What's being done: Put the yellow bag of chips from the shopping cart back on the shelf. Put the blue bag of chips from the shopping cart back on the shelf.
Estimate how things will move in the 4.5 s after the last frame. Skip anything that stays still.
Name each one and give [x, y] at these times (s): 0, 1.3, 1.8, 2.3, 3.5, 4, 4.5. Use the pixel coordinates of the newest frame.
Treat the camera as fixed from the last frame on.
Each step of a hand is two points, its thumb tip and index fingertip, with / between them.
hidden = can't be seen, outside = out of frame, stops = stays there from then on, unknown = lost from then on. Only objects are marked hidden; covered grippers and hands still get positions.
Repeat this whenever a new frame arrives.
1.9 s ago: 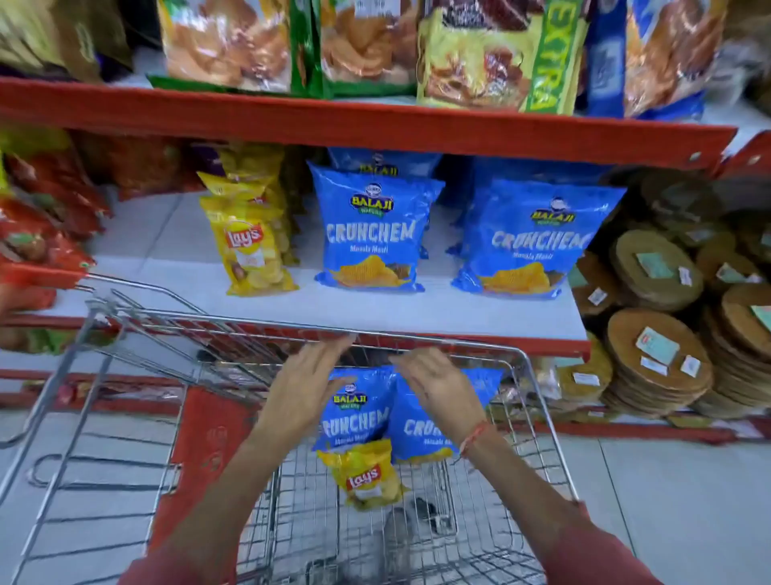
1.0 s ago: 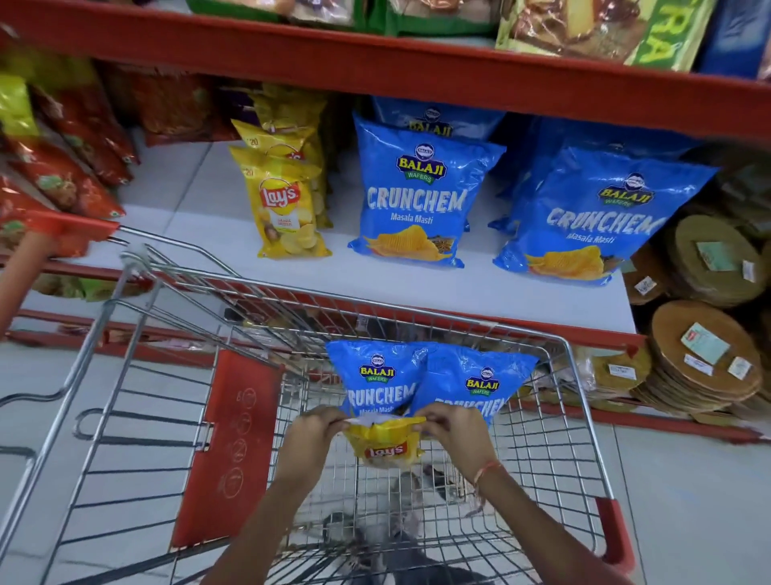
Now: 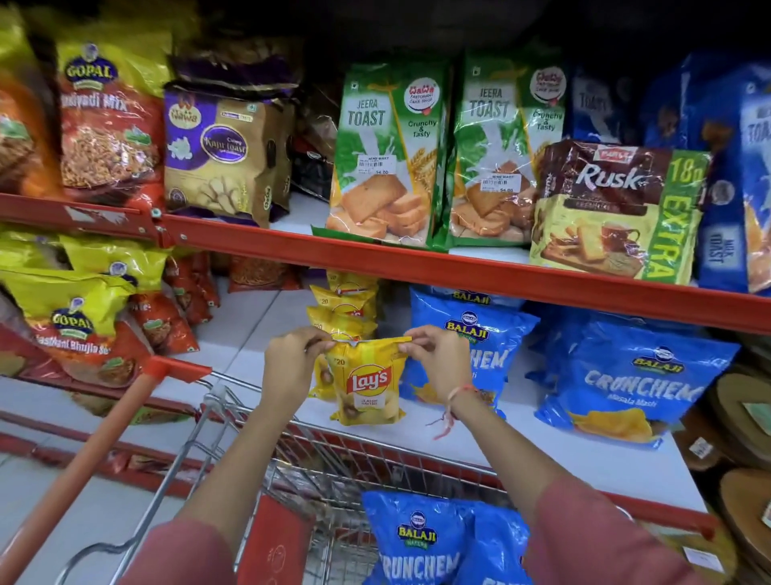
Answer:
blue Balaji Crunchem chips bag: [496, 551] [521, 577] outside [534, 550] [520, 404] stops
blue Balaji Crunchem chips bag: [416, 542] [416, 542] [416, 542] [416, 542] [416, 542] [416, 542] [416, 568]
left hand: [332, 341]/[330, 342] [481, 527]/[479, 492] [444, 554]/[451, 551] [445, 495]/[442, 487] [419, 416]/[416, 403] [365, 512]/[372, 511] [364, 521]/[358, 509]
right hand: [403, 345]/[406, 338] [592, 564]/[581, 519] [579, 563]/[580, 554] [626, 506]/[622, 501] [571, 408]/[573, 393] [480, 524]/[484, 526] [476, 552]/[479, 557]

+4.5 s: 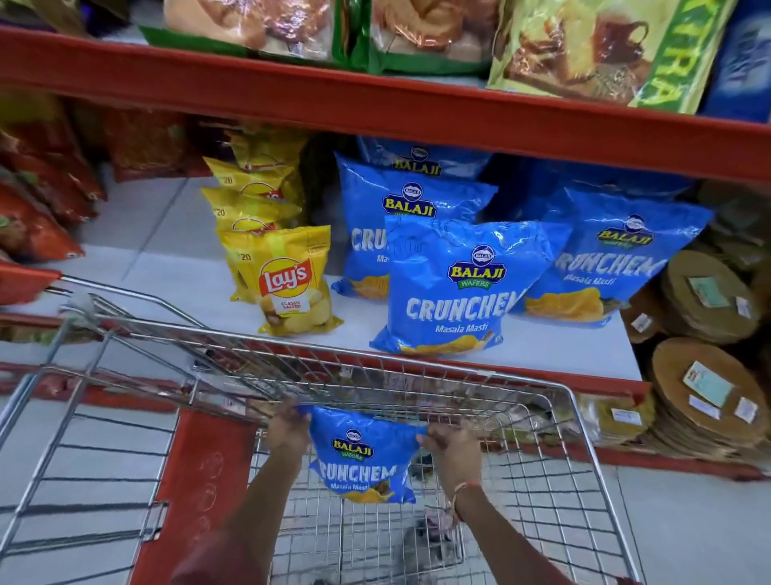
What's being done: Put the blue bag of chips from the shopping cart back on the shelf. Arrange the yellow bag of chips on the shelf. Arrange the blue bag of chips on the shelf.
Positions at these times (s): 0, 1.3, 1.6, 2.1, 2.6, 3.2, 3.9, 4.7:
yellow Lay's chips bag: [287, 280] [287, 280] [287, 280] [287, 280] [287, 280] [247, 284] [242, 280] [242, 280]
blue Balaji Crunchem chips bag: [461, 287] [461, 287] [461, 287] [461, 287] [461, 287] [461, 287] [459, 293] [406, 289]
blue Balaji Crunchem chips bag: [360, 456] [698, 320] [665, 320] [637, 322] stops
left hand: [307, 420]/[301, 409] [590, 264]/[587, 261] [599, 263]/[590, 265] [530, 260]/[525, 246] [249, 228]/[243, 199] [187, 222]/[203, 220] [384, 222]/[373, 198] [328, 210]/[331, 200]
right hand: [419, 436]/[422, 440] outside [766, 262]/[761, 263] [692, 214]/[696, 191] [338, 213]/[334, 197] [286, 243]/[285, 230] [506, 227]/[510, 193] [485, 227]/[481, 222]

